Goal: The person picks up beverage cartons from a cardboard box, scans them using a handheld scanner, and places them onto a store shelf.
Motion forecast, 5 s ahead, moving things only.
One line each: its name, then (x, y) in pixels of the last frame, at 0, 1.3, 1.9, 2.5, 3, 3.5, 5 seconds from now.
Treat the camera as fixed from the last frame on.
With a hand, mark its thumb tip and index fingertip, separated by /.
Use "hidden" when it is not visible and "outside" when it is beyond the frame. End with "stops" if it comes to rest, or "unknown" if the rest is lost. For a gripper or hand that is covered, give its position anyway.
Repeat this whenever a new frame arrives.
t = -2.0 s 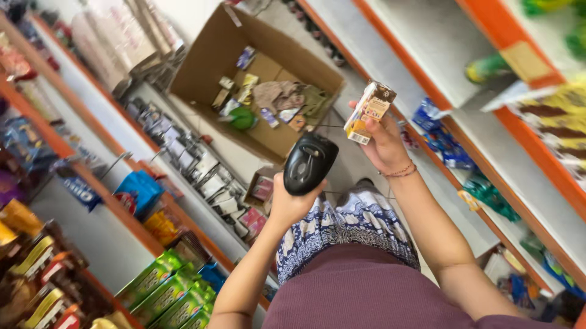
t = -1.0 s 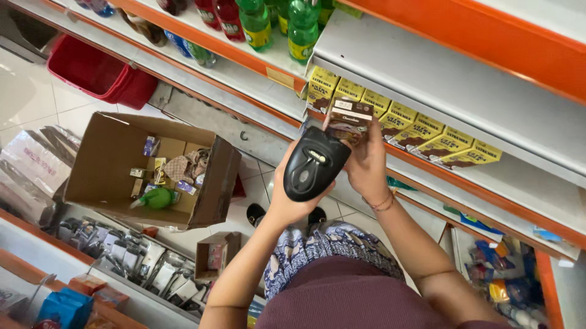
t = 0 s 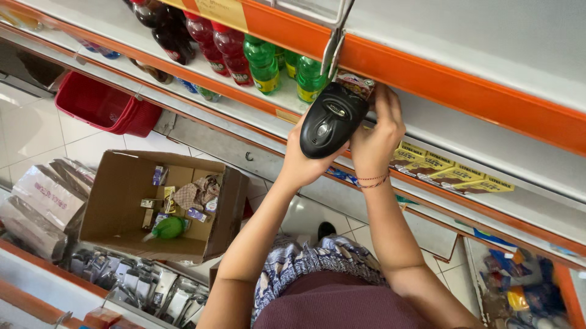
black handheld barcode scanner: (331, 121) (168, 265) (210, 237) (211, 239) (182, 259) (188, 238) (174, 300)
brown and orange cartoon milk carton: hidden hidden hidden hidden (220, 208) (233, 195) (209, 227)
olive green cloth: (204, 213) (204, 213) (249, 212) (212, 227) (211, 213) stops
left hand: (347, 143)/(331, 104) (183, 264)/(182, 268) (218, 236)/(221, 239) (216, 237)/(218, 236) (189, 251)/(192, 254) (197, 233)/(195, 238) (184, 318)/(179, 296)
right hand: (361, 108)/(379, 78) (219, 224)/(212, 206) (245, 214)/(239, 205) (217, 230)/(215, 230) (222, 227)/(212, 215) (240, 214)/(230, 195) (217, 227)/(215, 201)

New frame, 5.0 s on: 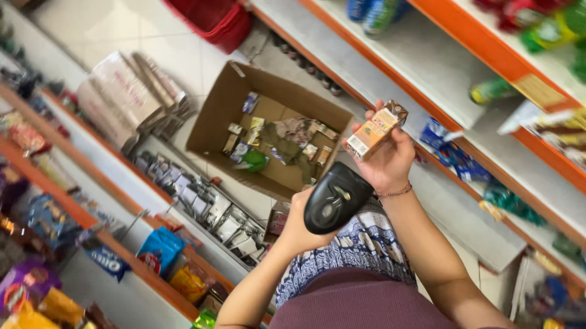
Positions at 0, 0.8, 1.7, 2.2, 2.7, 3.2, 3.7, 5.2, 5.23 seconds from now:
black handheld barcode scanner: (336, 198) (506, 185) outside outside (479, 124) (319, 184) (293, 144) (293, 129) (296, 127)
brown and orange cartoon milk carton: (376, 130) outside outside outside outside stops
brown and green cartoon milk carton: hidden hidden hidden hidden hidden (334, 127) (334, 127) (313, 116) (317, 114)
left hand: (347, 221)/(343, 195) (516, 214)/(504, 203) outside outside (503, 147)/(488, 137) (338, 188)/(336, 192) (304, 146)/(304, 149) (305, 136)/(303, 130) (308, 136)/(306, 129)
right hand: (393, 130)/(378, 105) outside outside outside outside (403, 120)/(402, 109) (327, 151)/(323, 141) (309, 114)/(309, 115) (312, 110)/(310, 111)

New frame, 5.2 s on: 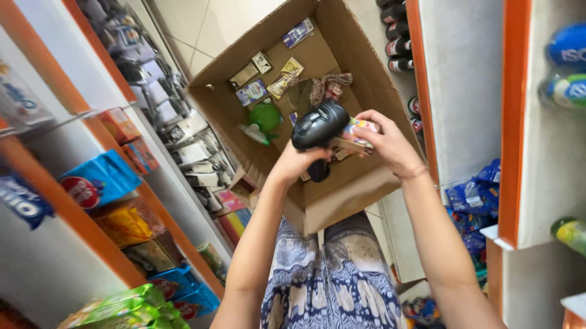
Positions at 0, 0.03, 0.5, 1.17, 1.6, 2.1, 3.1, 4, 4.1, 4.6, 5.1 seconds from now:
black handheld barcode scanner: (320, 128) (326, 132) (363, 197) (363, 238) (417, 304) outside outside (532, 275) (466, 247) (298, 204) (276, 95)
brown and green cartoon milk carton: (357, 135) (364, 140) (394, 195) (424, 177) (438, 197) (480, 266) outside outside stops
left hand: (327, 152)/(330, 140) (332, 157)/(335, 145) (370, 217)/(392, 197) (348, 267)/(355, 248) (401, 324)/(403, 309) outside outside (534, 304)/(528, 291) (474, 271)/(468, 264) (318, 219)/(312, 215) (294, 101)/(294, 103)
right hand: (355, 129)/(352, 123) (364, 133)/(359, 125) (435, 258)/(418, 208) (484, 236)/(481, 208) (508, 269)/(509, 254) outside outside outside outside (425, 217)/(442, 208) (339, 113)/(340, 102)

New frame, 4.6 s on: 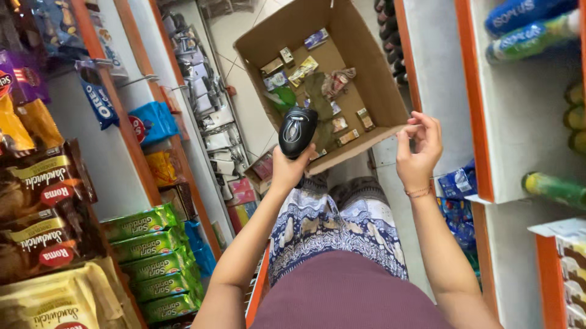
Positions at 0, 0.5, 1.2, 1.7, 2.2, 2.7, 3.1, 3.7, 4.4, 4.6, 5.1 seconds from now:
black handheld barcode scanner: (297, 133) (281, 79) (291, 59) (299, 60) (299, 55) (350, 76) (371, 130) (442, 220) outside outside outside
yellow Ultra Milk carton: (303, 70) (303, 70) (305, 49) (313, 58) (320, 62) (381, 83) (423, 121) (520, 203) outside outside outside
left hand: (313, 146)/(309, 146) (296, 82)/(296, 86) (302, 61)/(294, 63) (311, 64)/(301, 63) (313, 61)/(301, 58) (367, 101)/(362, 77) (384, 161)/(384, 142) (434, 247)/(429, 234) (577, 317)/(574, 308) outside outside
right hand: (402, 131)/(412, 114) (332, 89)/(332, 80) (307, 54)/(308, 41) (315, 56)/(318, 52) (322, 63)/(318, 69) (380, 94)/(370, 79) (431, 122)/(412, 110) (520, 205)/(513, 186) outside outside outside

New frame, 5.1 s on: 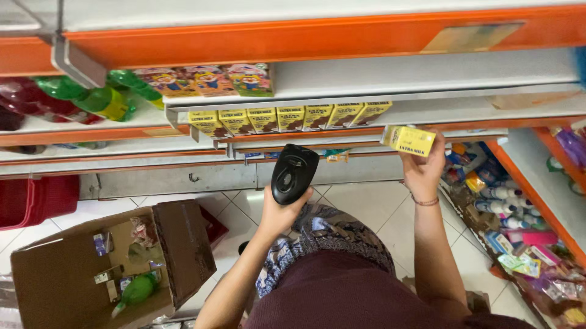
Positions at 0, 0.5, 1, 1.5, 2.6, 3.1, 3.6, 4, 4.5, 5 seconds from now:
black handheld barcode scanner: (293, 174) (360, 174) (364, 158) (368, 170) (153, 298) (117, 285) (161, 249) (155, 245) (150, 247) (127, 286)
yellow Ultra Milk carton: (409, 140) (397, 114) (373, 115) (379, 115) hidden hidden hidden hidden hidden hidden
red checkered cloth: (142, 230) (142, 230) (142, 230) (142, 230) (142, 230) (142, 230) (151, 223) (160, 213) (150, 214) (115, 229)
olive green cloth: (142, 255) (142, 255) (142, 255) (142, 255) (142, 255) (142, 255) (142, 255) (142, 255) (140, 236) (128, 253)
green spray bottle: (137, 291) (137, 291) (137, 291) (137, 291) (137, 291) (137, 291) (137, 291) (137, 291) (137, 291) (150, 274)
left hand: (312, 190)/(307, 186) (350, 186)/(355, 160) (352, 168)/(362, 144) (357, 179)/(365, 153) (169, 305)/(148, 300) (126, 278)/(125, 280) (164, 245)/(165, 251) (158, 238)/(160, 239) (154, 241)/(156, 242) (131, 277)/(124, 286)
right hand: (401, 148)/(424, 130) (391, 125)/(408, 100) (371, 119)/(380, 101) (376, 125)/(391, 103) (148, 265)/(140, 265) (126, 255)/(114, 251) (163, 235)/(142, 230) (163, 226)/(159, 218) (162, 230)/(156, 225) (127, 231)/(117, 236)

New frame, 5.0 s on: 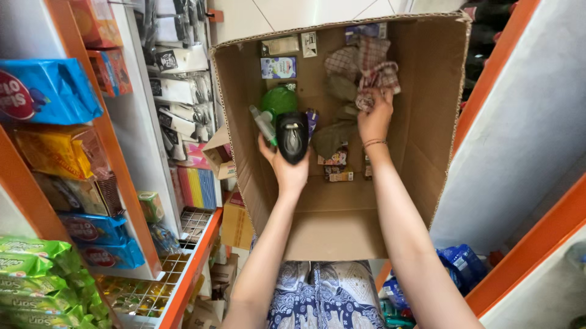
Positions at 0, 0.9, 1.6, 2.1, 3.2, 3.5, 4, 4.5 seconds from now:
black handheld barcode scanner: (292, 137) (340, 118) (252, 138) (250, 136) outside outside outside outside
brown and blue cartoon milk carton: hidden (296, 91) (296, 91) (285, 90) (400, 209) (409, 245) (406, 276) outside
red checkered cloth: (368, 70) (364, 86) stops
olive green cloth: (337, 119) (366, 114) (330, 113) stops
green spray bottle: (277, 106) (330, 82) (307, 70) stops
left hand: (308, 147)/(293, 132) (347, 131)/(333, 103) (265, 141)/(245, 130) (267, 138)/(252, 132) outside outside outside outside
right hand: (369, 110)/(364, 92) (363, 127)/(377, 116) (277, 105)/(284, 90) (260, 109)/(276, 81) outside outside outside outside

